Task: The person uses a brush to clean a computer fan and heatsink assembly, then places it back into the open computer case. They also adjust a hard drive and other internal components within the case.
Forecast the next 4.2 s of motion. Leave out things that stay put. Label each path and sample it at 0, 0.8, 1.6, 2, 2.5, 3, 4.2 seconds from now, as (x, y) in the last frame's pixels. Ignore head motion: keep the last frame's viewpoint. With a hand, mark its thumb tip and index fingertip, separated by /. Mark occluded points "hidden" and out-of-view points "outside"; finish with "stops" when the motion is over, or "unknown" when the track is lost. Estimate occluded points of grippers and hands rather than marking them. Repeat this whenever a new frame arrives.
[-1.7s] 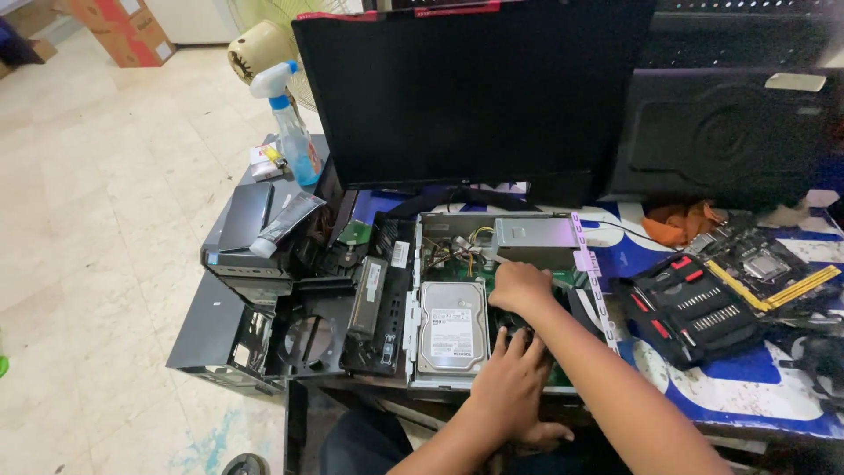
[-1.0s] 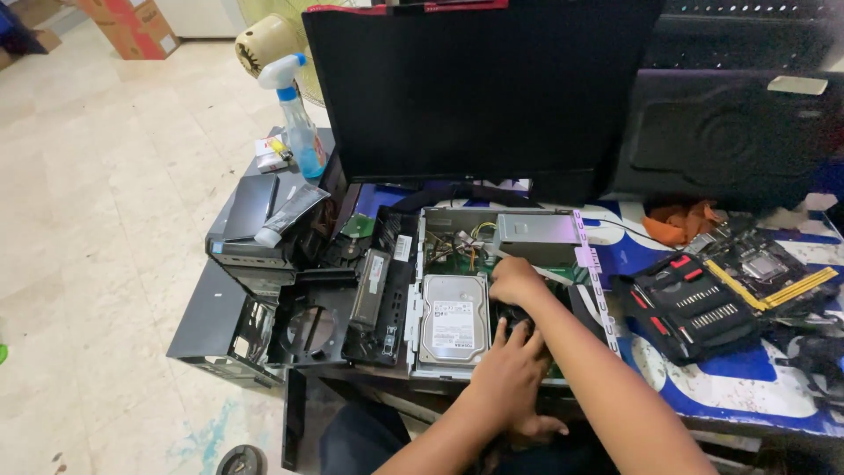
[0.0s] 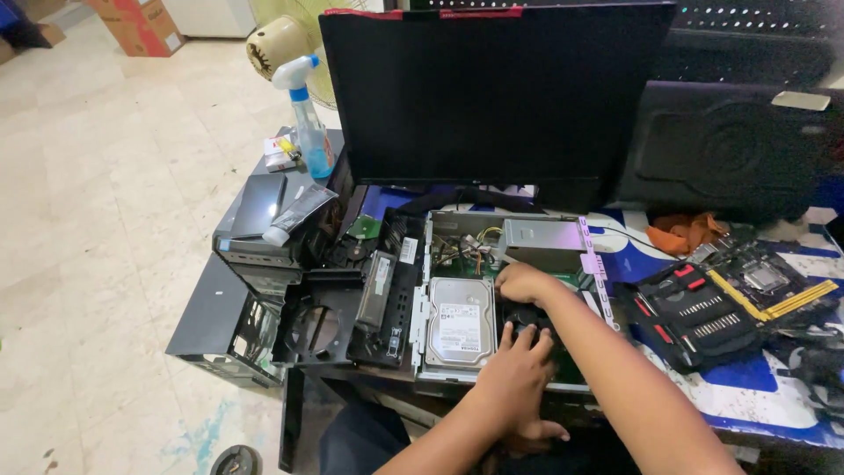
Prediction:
black CPU fan and heatsink assembly: (525, 319) (526, 316) (523, 321) (524, 323) (521, 318) (521, 300) (514, 299)
left hand: (567, 442)/(548, 363) (572, 442)/(552, 363) (572, 446)/(549, 366) (574, 444)/(554, 362) (502, 309)/(501, 302) (521, 290)/(518, 284) (518, 305)/(521, 291)
right hand: (506, 293)/(494, 299) (478, 292)/(484, 299) (500, 297)/(504, 301) (503, 298)/(512, 301) (525, 347)/(528, 340) (508, 349)/(515, 345) (511, 352)/(512, 348)

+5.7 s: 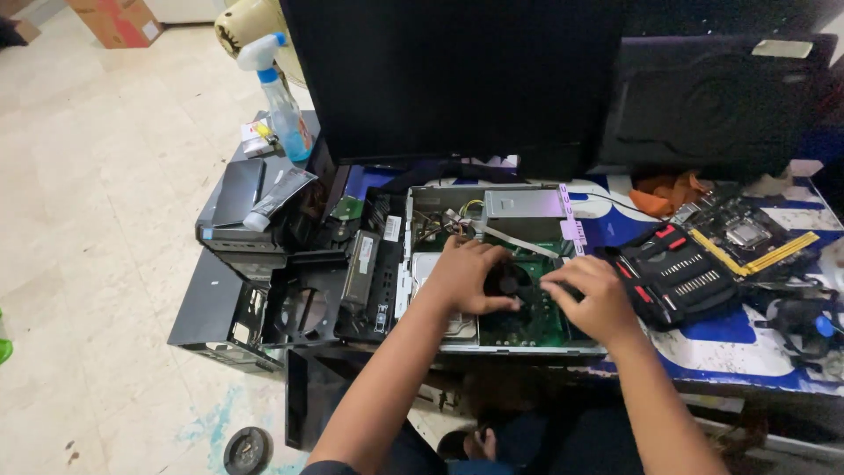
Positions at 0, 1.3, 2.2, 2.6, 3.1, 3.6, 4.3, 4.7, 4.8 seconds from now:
right hand: (541, 288)/(542, 283) (538, 319)/(547, 314) (537, 319)/(542, 313) (538, 317)/(543, 313) (536, 323)/(542, 305) (530, 269)/(509, 256) (538, 279)/(520, 271) stops

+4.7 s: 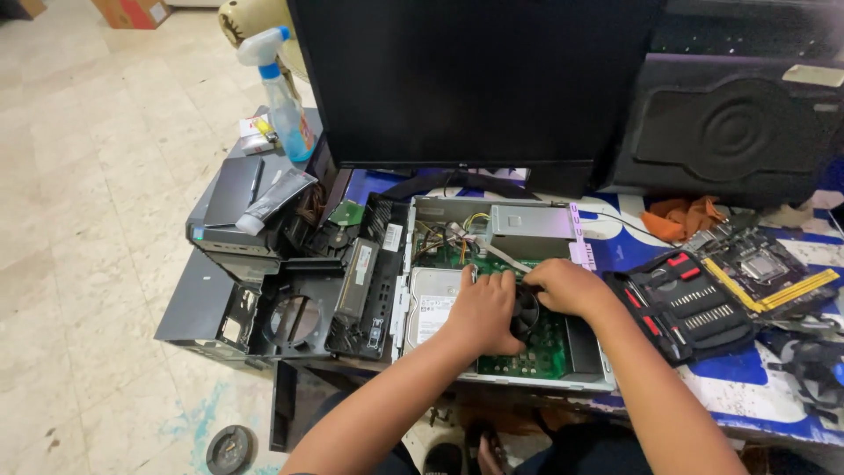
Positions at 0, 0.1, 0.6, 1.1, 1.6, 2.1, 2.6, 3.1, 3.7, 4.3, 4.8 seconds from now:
left hand: (517, 342)/(506, 293) (516, 342)/(507, 293) (516, 343)/(505, 296) (518, 344)/(507, 293) (582, 386)/(545, 314) (573, 408)/(561, 323) (561, 426)/(577, 336) (560, 423)/(573, 334) (556, 404)/(531, 304) (554, 404)/(538, 310) (555, 407)/(539, 311)
right hand: (543, 297)/(526, 290) (544, 295)/(526, 290) (541, 293)/(521, 289) (537, 298)/(515, 284) (527, 283)/(510, 284) (482, 300)/(489, 292) (478, 286)/(490, 277) (480, 289)/(490, 275) (486, 285)/(491, 277) (488, 284)/(481, 290) (488, 278)/(480, 281)

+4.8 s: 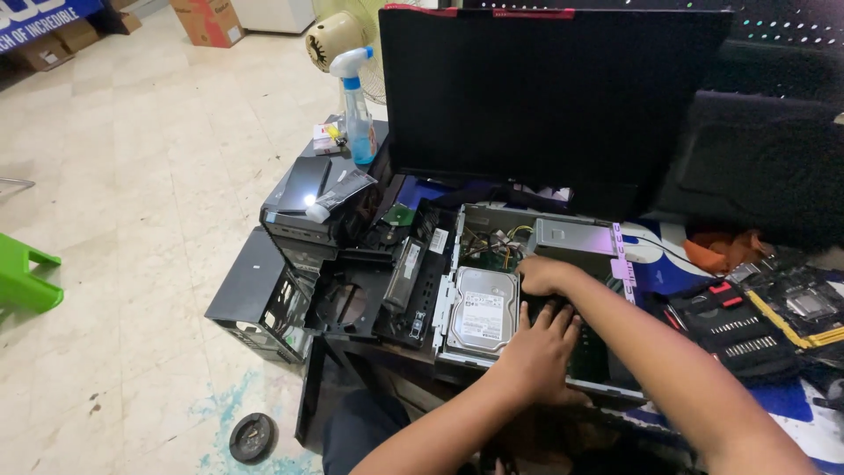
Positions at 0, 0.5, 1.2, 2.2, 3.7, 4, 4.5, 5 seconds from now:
left hand: (591, 404)/(580, 314) (593, 378)/(575, 315) (533, 297)/(523, 296) (528, 275)/(524, 275) (530, 281)/(530, 284) (530, 281)/(524, 286) (601, 384)/(577, 331) (593, 402)/(582, 317)
right hand: (528, 284)/(520, 288) (529, 274)/(523, 271) (528, 340)/(545, 342) (528, 330)/(529, 337) (540, 334)/(537, 333) (539, 346)/(536, 338) (530, 285)/(532, 290) (525, 294)/(536, 297)

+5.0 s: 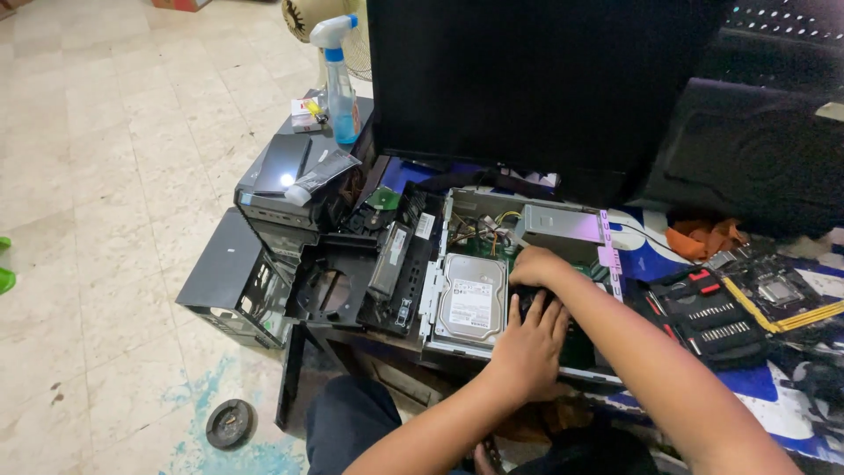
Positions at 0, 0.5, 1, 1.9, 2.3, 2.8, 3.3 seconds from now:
black CPU fan and heatsink assembly: (534, 298) (533, 302) (535, 301) (542, 308) (546, 309) (560, 309) (541, 318)
left hand: (578, 390)/(569, 306) (572, 389)/(566, 313) (568, 384)/(570, 313) (539, 387)/(521, 342) (533, 378)/(515, 330) (520, 355)/(500, 308) (559, 360)/(523, 257)
right hand: (511, 283)/(522, 285) (513, 283)/(524, 288) (508, 282)/(520, 282) (549, 346)/(514, 277) (558, 342)/(528, 273) (571, 350)/(534, 279) (561, 359)/(498, 292)

